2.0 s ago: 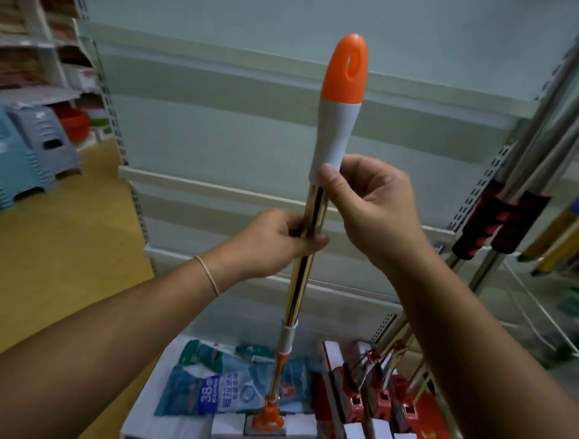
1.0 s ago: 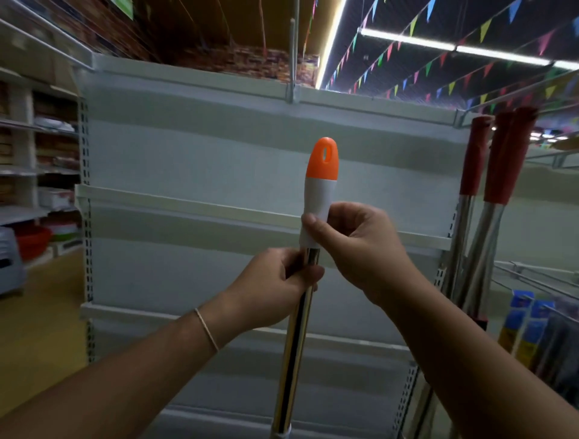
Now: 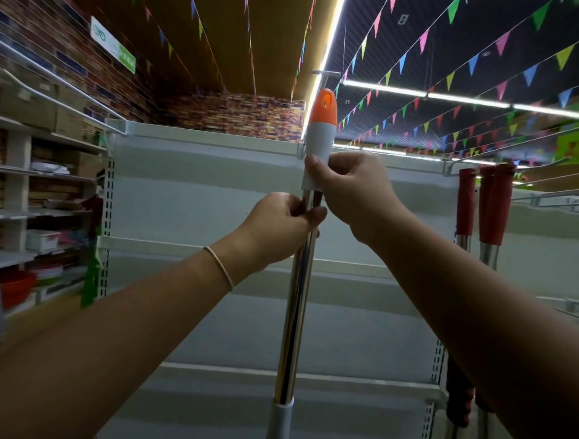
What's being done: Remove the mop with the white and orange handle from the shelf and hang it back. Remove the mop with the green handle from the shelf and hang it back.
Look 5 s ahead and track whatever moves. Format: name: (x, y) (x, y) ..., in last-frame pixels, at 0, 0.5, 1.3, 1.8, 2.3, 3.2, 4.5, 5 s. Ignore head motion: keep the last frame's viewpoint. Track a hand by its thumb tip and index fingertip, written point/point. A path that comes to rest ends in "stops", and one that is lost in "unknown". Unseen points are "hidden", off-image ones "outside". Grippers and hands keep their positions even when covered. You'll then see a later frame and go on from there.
mop with white and orange handle: (281, 418) (293, 397) (287, 350) (289, 338) (290, 338) (281, 345) hidden hidden
left hand: (323, 206)/(322, 216) (319, 206)/(317, 217) (305, 210)/(306, 225) (304, 213)/(302, 224) (303, 214)/(302, 224) (300, 263)/(297, 267) unknown
right hand: (310, 154)/(307, 172) (307, 162)/(305, 176) (297, 183)/(299, 195) (294, 188)/(298, 196) (295, 188)/(299, 198) (302, 231)/(304, 242) unknown

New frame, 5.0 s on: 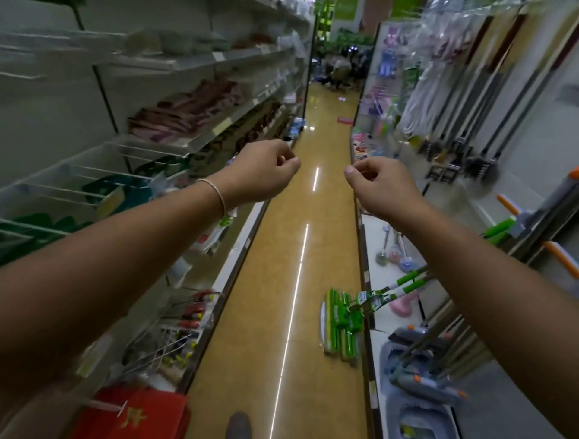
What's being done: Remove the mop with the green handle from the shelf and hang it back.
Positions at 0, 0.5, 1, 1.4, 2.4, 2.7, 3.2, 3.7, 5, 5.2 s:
mop with green handle: (412, 276) (412, 276) (412, 276) (412, 276) (412, 276) (412, 276) (412, 276) (412, 276) (412, 264) (402, 259)
left hand: (302, 156)/(297, 160) (309, 124)/(311, 128) (316, 123)/(317, 127) (342, 99)/(342, 102) (425, 114)/(426, 118) (445, 133)/(449, 136) (442, 182)/(445, 187) (433, 206)/(437, 210) (410, 230)/(416, 234) (406, 229)/(412, 231)
right hand: (347, 165)/(346, 171) (353, 135)/(353, 140) (348, 131)/(349, 135) (368, 112)/(370, 116) (440, 129)/(440, 134) (454, 153)/(457, 160) (452, 206)/(452, 215) (456, 237)/(456, 243) (424, 216)/(427, 223) (414, 212)/(416, 215)

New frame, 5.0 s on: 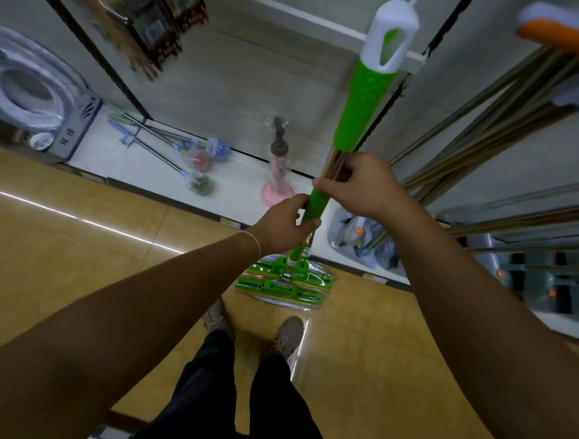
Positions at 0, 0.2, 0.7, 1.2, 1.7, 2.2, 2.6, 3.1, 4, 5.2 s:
mop with green handle: (315, 206) (310, 225) (307, 260) (325, 291) (455, 360) outside outside outside outside hidden
left hand: (317, 220)/(315, 202) (323, 237)/(320, 218) (321, 284)/(324, 269) (333, 364)/(331, 342) outside unknown
right hand: (314, 181)/(329, 185) (312, 211)/(321, 211) (312, 267)/(311, 253) (311, 337)/(316, 324) outside unknown

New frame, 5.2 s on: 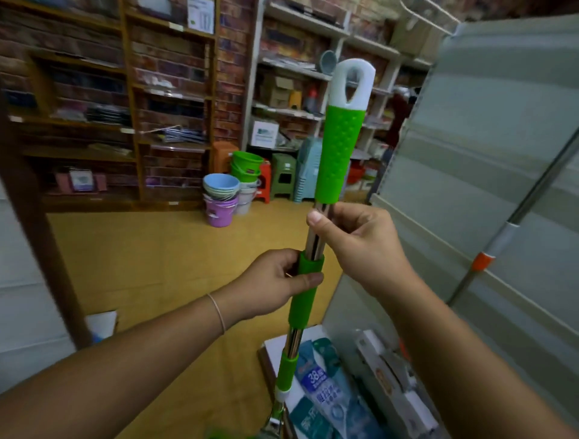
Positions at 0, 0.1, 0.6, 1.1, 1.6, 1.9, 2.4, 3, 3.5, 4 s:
mop with green handle: (305, 290) (303, 272) (292, 223) (289, 191) (292, 166) (291, 150) (306, 132) (330, 129) (343, 112) (351, 107)
left hand: (320, 273)/(319, 270) (321, 258)/(321, 256) (319, 212)/(317, 208) (306, 186)/(301, 187) (309, 159)/(306, 162) (309, 142)/(309, 144) (329, 124)/(321, 127) (350, 116)/(354, 117) (366, 92)/(368, 93) (373, 80)/(378, 83)
right hand: (311, 212)/(316, 232) (314, 191)/(317, 205) (313, 152)/(313, 162) (299, 144)/(301, 152) (303, 122)/(304, 131) (303, 108)/(305, 117) (328, 85)/(330, 96) (351, 78)/(353, 86) (365, 47)/(369, 62) (376, 36)/(375, 48)

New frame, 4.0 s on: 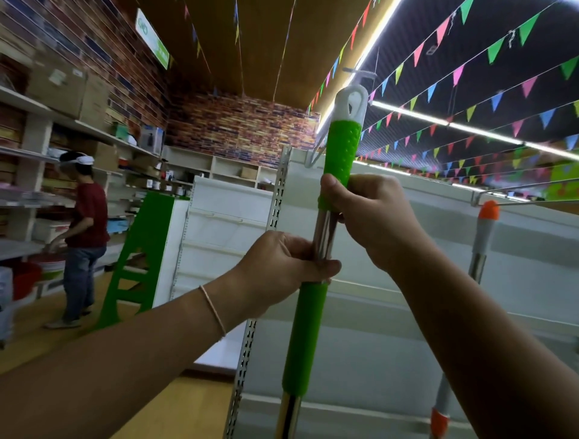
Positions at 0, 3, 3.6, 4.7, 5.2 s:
mop with green handle: (305, 337) hidden (282, 309) (299, 300) hidden

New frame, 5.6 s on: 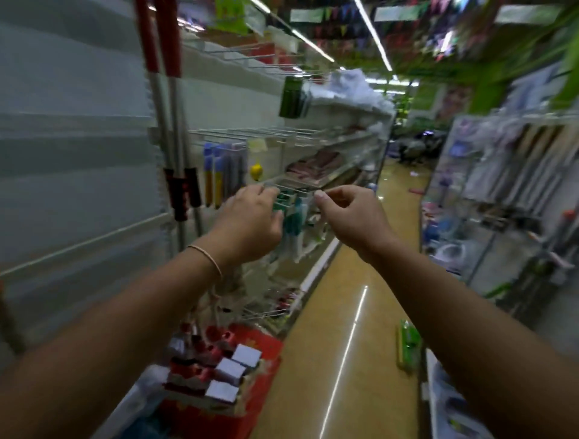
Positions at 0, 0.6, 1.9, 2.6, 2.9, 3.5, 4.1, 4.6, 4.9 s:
mop with green handle: (489, 294) (489, 294) (489, 294) (489, 294) (489, 294) (489, 294) (489, 294) (498, 294) (483, 282)
left hand: (281, 211)/(275, 190) (389, 207)/(382, 199) (411, 173)/(407, 170) (416, 176)/(416, 173) (424, 181)/(425, 181) (459, 211)/(461, 213) (477, 241)/(481, 244) (481, 246)/(485, 249) (478, 248)/(481, 252)
right hand: (315, 192)/(316, 199) (436, 205)/(434, 212) (433, 173)/(433, 177) (437, 181)/(438, 184) (447, 191)/(449, 194) (483, 234)/(482, 237) (508, 266)/(504, 269) (520, 271)/(522, 279) (502, 261)/(501, 264)

